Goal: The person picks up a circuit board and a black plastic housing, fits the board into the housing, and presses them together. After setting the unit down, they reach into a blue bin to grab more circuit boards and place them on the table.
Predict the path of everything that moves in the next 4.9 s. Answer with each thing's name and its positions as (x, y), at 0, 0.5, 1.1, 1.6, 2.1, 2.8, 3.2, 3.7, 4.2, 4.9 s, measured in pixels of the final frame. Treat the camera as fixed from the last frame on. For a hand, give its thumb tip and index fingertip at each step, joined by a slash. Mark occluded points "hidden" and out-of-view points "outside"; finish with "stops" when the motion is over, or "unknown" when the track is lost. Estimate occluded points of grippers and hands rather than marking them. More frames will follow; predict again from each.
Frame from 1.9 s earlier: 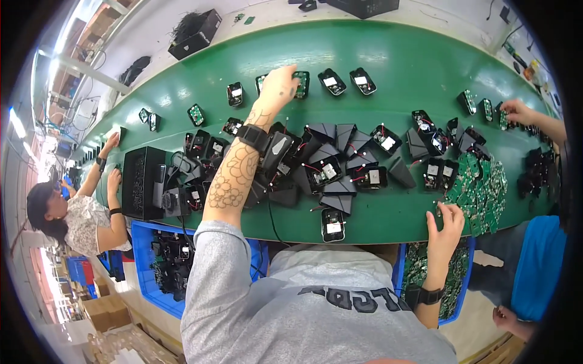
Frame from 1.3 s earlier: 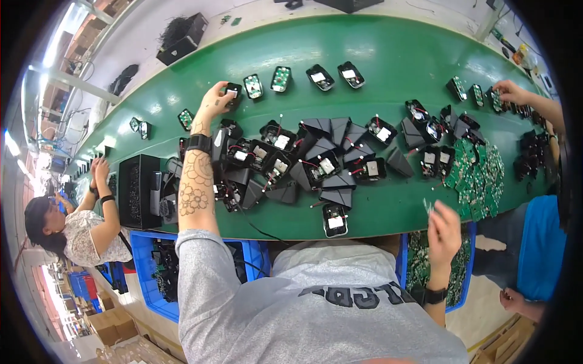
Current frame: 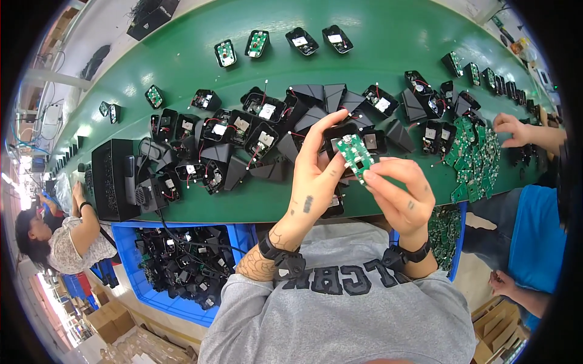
black plastic housing: (344, 146) (344, 146) (358, 159) (365, 161) (372, 170) (377, 171) (375, 170) (377, 172) (372, 154) (360, 163)
green circuit board: (355, 157) (349, 156) (357, 157) (362, 160) (368, 170) (375, 173) (371, 169) (373, 172) (366, 156) (357, 166)
left hand: (347, 156)/(342, 115) (350, 154)/(341, 113) (369, 176)/(350, 116) (363, 177)/(356, 124) (356, 171)/(355, 131) (361, 177)/(354, 130) (373, 187)/(359, 130) (374, 183)/(377, 143) (371, 168)/(366, 135) (356, 171)/(348, 144)
right hand: (370, 188)/(369, 176) (365, 189)/(362, 176) (385, 182)/(387, 156) (369, 184)/(379, 139) (366, 194)/(370, 150) (378, 196)/(380, 163) (375, 197)/(380, 145) (379, 174)/(374, 135) (377, 164)/(386, 130) (376, 168)/(376, 168)

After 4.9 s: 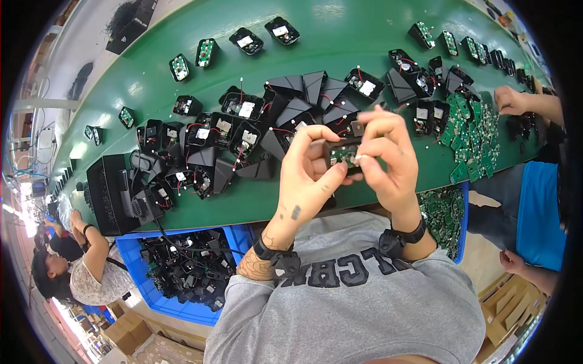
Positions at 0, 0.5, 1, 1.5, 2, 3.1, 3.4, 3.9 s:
black plastic housing: (344, 156) (344, 154) (345, 155) (329, 157) (336, 177) (338, 179) (340, 171) (340, 183)
green circuit board: (344, 157) (349, 160) (352, 161) (337, 162) (335, 177) (338, 179) (339, 171) (339, 183)
left hand: (344, 162)/(333, 135) (345, 168)/(330, 138) (348, 170)/(332, 142) (334, 172)/(317, 144) (324, 170)/(327, 161) (332, 165)/(333, 158) (331, 166)/(327, 147) (327, 172)/(332, 163)
right hand: (364, 157)/(364, 157) (365, 165)/(369, 163) (365, 167)/(370, 164) (363, 158)/(359, 146) (364, 183)/(352, 174) (364, 178)/(363, 177) (371, 177)/(362, 172) (360, 191)/(357, 190)

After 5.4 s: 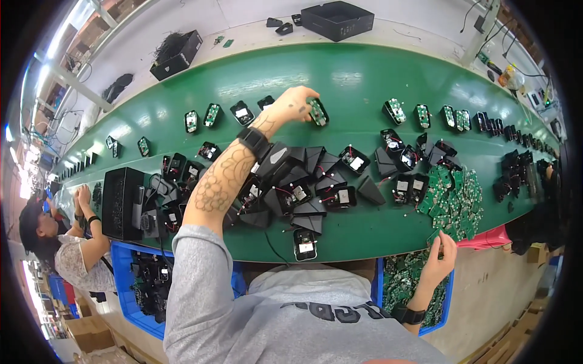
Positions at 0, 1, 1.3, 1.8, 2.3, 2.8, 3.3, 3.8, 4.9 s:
black plastic housing: (317, 111) (296, 111) stops
green circuit board: (317, 111) (296, 110) stops
black plastic housing: (241, 113) (231, 104) (276, 168) (302, 207) (299, 215) (301, 220) (302, 222) (314, 229) (312, 226)
green circuit board: (435, 238) (420, 228) (374, 197) (362, 190) (338, 234) (328, 225) (333, 222) (324, 229) (316, 228)
left hand: (308, 106)/(316, 98) (238, 103)/(237, 95) (244, 161)/(267, 139) (302, 216)/(307, 178) (304, 220)/(308, 185) (305, 224)/(312, 191) (306, 226)/(314, 192) (315, 234)/(327, 200) (325, 246)/(318, 189)
right hand: (437, 238)/(439, 230) (431, 225)/(432, 218) (394, 196)/(388, 189) (368, 209)/(371, 196) (350, 222)/(346, 205) (339, 214)/(334, 200) (344, 209)/(339, 197) (336, 219)/(329, 207) (328, 218)/(322, 200)

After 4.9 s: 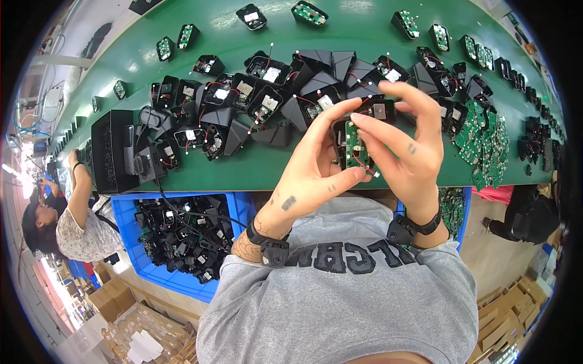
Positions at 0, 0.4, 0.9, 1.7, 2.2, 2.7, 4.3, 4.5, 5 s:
black plastic housing: (351, 146) (338, 136) (307, 143) (267, 268) (284, 285) (326, 201) (327, 121) stops
green circuit board: (356, 147) (341, 138) (309, 140) (271, 264) (289, 283) (327, 198) (331, 122) (336, 124) (340, 129)
left hand: (368, 172)/(355, 98) (350, 158)/(333, 84) (330, 139)/(310, 82) (308, 207)/(289, 144) (318, 214)/(307, 162) (337, 178)/(331, 126) (327, 131)/(312, 99) (328, 139)/(317, 105) (335, 140)/(326, 108)
right hand: (371, 135)/(367, 111) (355, 131)/(342, 99) (334, 109)/(323, 86) (313, 167)/(301, 123) (313, 205)/(299, 156) (330, 169)/(321, 127) (344, 129)/(344, 128) (345, 134)/(348, 131) (351, 137)/(353, 134)

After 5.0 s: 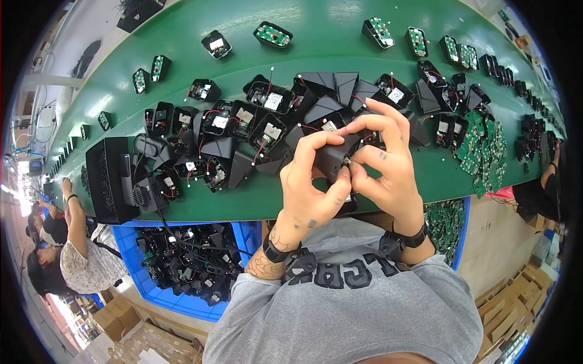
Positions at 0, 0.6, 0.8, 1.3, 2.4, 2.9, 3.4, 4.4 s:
black plastic housing: (341, 153) (347, 153) (340, 141) (333, 145) (332, 15) (317, 21) stops
green circuit board: (350, 159) (352, 144) (352, 139) (346, 142) (333, 15) (316, 19) stops
black plastic housing: (216, 45) (216, 45) (216, 45) (216, 45) (216, 45) (205, 46) (246, 63) (361, 153)
green circuit board: hidden hidden hidden hidden hidden (469, 165) (436, 147) (368, 155)
left hand: (345, 170)/(336, 138) (354, 169)/(343, 135) (345, 154)/(340, 123) (343, 154)/(335, 120) (302, 20)/(300, 9) (206, 39)/(197, 41) (227, 59)/(240, 37) (355, 165)/(353, 104)
right hand: (360, 166)/(363, 163) (359, 156)/(355, 147) (366, 151)/(366, 137) (359, 156)/(362, 148) (456, 156)/(466, 145) (489, 150)/(489, 145) (448, 144)/(446, 129) (383, 142)/(384, 130)

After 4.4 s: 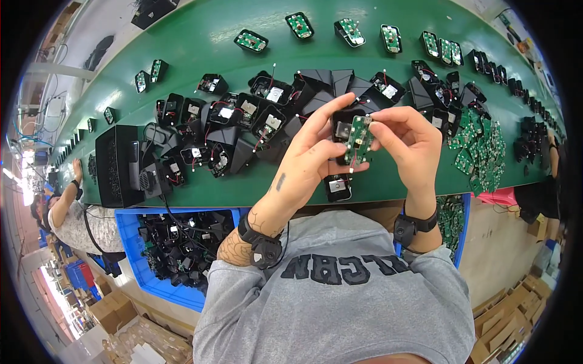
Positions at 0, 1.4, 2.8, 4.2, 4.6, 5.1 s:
black plastic housing: (349, 136) (356, 142) (352, 148) stops
green circuit board: (358, 141) (355, 141) (354, 147) (365, 155) stops
left hand: (344, 149)/(344, 96) (346, 169)/(352, 105) (352, 154)/(342, 125) (356, 163)/(348, 132) (359, 164)/(351, 132) (360, 166)/(351, 136)
right hand: (372, 130)/(373, 118) (362, 171)/(355, 161) (386, 154)/(375, 152) (378, 168)/(381, 165) (380, 169)/(384, 165) (374, 167)/(379, 166)

